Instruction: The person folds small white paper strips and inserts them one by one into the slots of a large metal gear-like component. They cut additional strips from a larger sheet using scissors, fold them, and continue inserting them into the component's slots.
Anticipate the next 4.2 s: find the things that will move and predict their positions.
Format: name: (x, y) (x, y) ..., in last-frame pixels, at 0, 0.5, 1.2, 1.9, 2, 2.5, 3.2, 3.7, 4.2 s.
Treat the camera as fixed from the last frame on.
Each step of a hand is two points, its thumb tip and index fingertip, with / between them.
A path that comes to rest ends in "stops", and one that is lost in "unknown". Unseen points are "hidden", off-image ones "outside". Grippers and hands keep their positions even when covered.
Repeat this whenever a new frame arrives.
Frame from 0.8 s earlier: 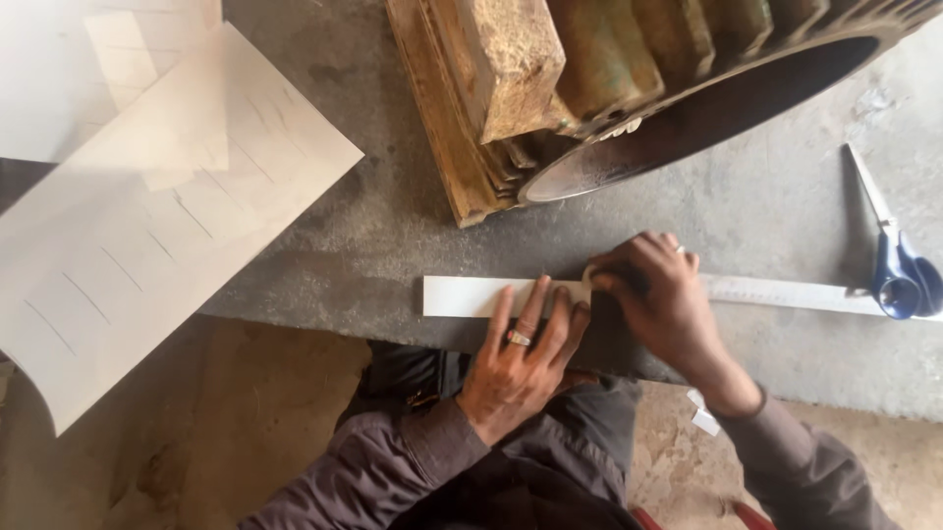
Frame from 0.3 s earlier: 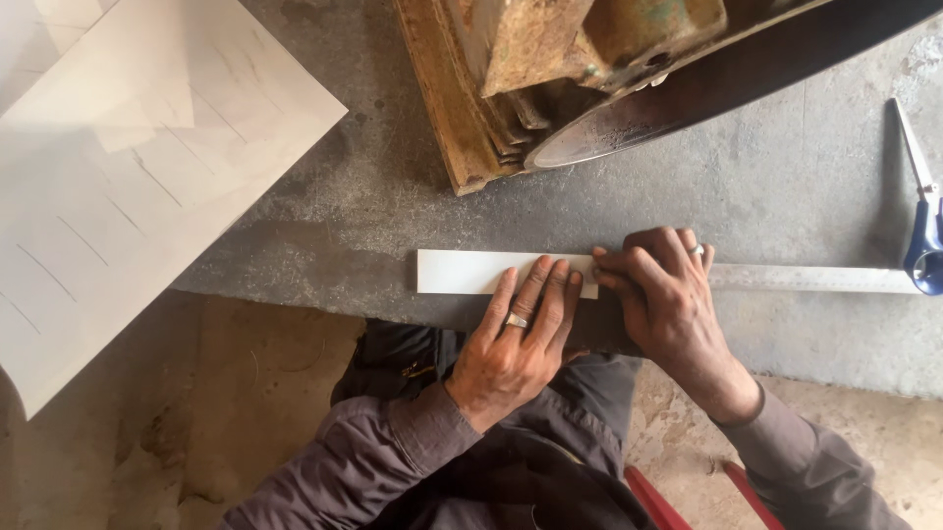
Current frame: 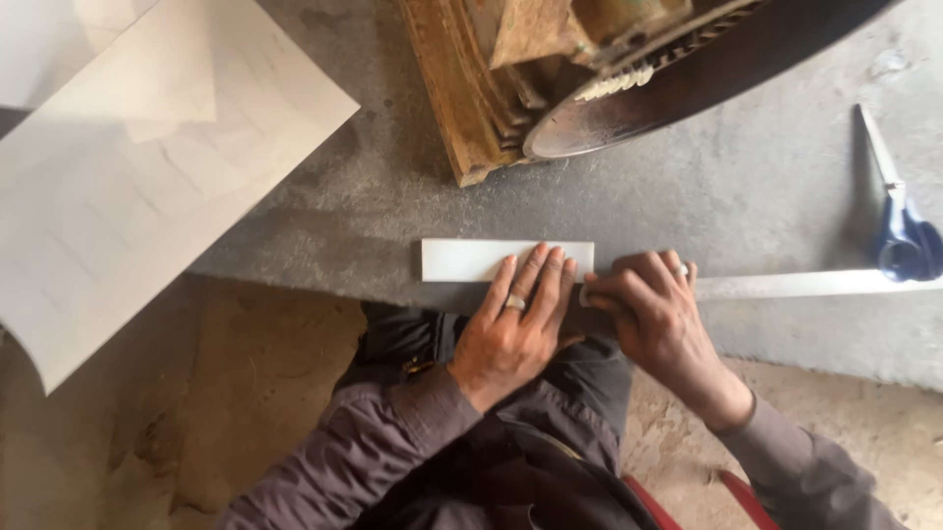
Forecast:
small white paper strip: (507, 261) (512, 270) (576, 291) (602, 335) (585, 330) (499, 348) (498, 357) (464, 415) (485, 359)
long steel ruler: (828, 283) (834, 235) stops
left hand: (568, 316)/(566, 262) (565, 321)/(530, 251) (533, 272)/(513, 208) (596, 340)/(606, 299) (595, 348)/(606, 311) (582, 370)/(567, 350) (555, 371)/(549, 354) (540, 423)/(525, 399) (558, 364)/(541, 353)
right hand: (606, 286)/(598, 281) (588, 275)/(606, 248) (627, 359)/(641, 349) (610, 350)/(633, 314) (610, 337)/(626, 322) (594, 369)/(603, 358) (594, 387)/(602, 374) (600, 424)/(606, 412) (681, 313)/(684, 306)

